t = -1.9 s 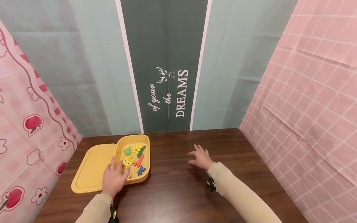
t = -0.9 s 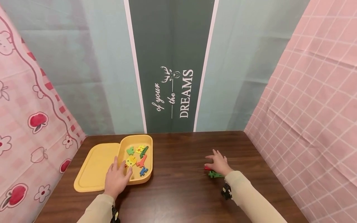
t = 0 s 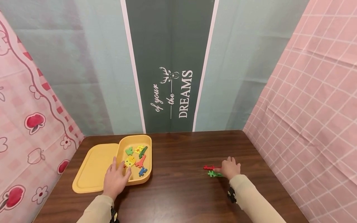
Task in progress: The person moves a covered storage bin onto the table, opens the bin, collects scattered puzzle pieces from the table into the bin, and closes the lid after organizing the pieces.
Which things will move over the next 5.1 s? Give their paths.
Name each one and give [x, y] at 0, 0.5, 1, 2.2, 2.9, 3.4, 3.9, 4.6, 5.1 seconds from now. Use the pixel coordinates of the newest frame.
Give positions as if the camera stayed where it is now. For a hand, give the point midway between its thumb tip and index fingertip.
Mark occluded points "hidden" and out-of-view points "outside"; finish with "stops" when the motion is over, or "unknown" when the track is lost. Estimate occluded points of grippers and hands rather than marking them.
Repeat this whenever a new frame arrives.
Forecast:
red puzzle piece: [211, 168] [210, 168] [209, 165] [206, 168] [203, 167] [201, 165] [198, 165] [199, 163] [198, 161]
right hand: [223, 172] [218, 173] [220, 170] [217, 167] [208, 170] [206, 168] [206, 166] [204, 165] [204, 162]

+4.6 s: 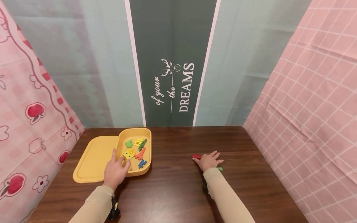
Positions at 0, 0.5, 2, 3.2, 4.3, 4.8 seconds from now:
red puzzle piece: [199, 157] [197, 154] [198, 157] [199, 156] [179, 154] [170, 152]
right hand: [203, 159] [203, 157] [203, 157] [204, 156] [181, 154] [171, 153]

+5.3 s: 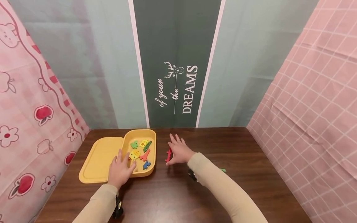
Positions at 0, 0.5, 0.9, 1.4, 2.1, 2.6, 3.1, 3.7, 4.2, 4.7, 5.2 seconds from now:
red puzzle piece: [169, 155] [162, 155] [156, 154] [149, 153] [147, 157] [149, 157] [150, 154] stops
right hand: [170, 156] [163, 156] [155, 154] [149, 154] [147, 158] [150, 158] [151, 155] [154, 152] [165, 153] [174, 153] [183, 155]

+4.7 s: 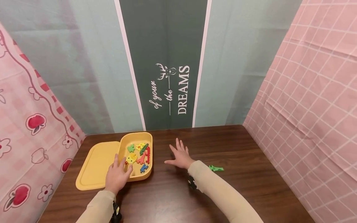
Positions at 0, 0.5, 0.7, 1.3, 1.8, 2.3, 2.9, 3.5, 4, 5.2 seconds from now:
right hand: [170, 155] [179, 156] [183, 156] [192, 155] [197, 156] [203, 157] [211, 161] [215, 168] [221, 169] [216, 169]

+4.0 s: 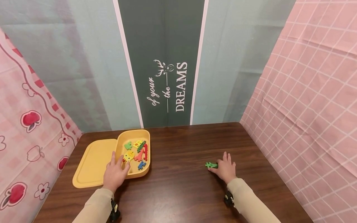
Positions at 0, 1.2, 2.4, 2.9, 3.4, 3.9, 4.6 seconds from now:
long light green puzzle piece: [212, 165] [210, 165] [200, 159] [193, 158] [186, 159] [182, 156] [174, 154]
right hand: [217, 167] [213, 167] [204, 162] [197, 160] [190, 161] [187, 159] [177, 156]

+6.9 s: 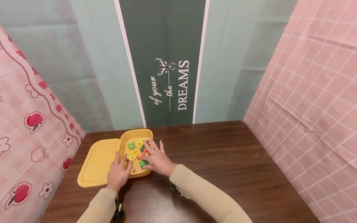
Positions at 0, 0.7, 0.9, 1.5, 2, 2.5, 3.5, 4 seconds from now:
long light green puzzle piece: [144, 164] [135, 167] stops
left hand: [130, 160] [129, 159] [130, 160] [130, 160] [130, 158] [125, 161] [92, 174] [93, 178]
right hand: [144, 166] [135, 170] [135, 169] [136, 167] [141, 164] [134, 167] [101, 186] [103, 190]

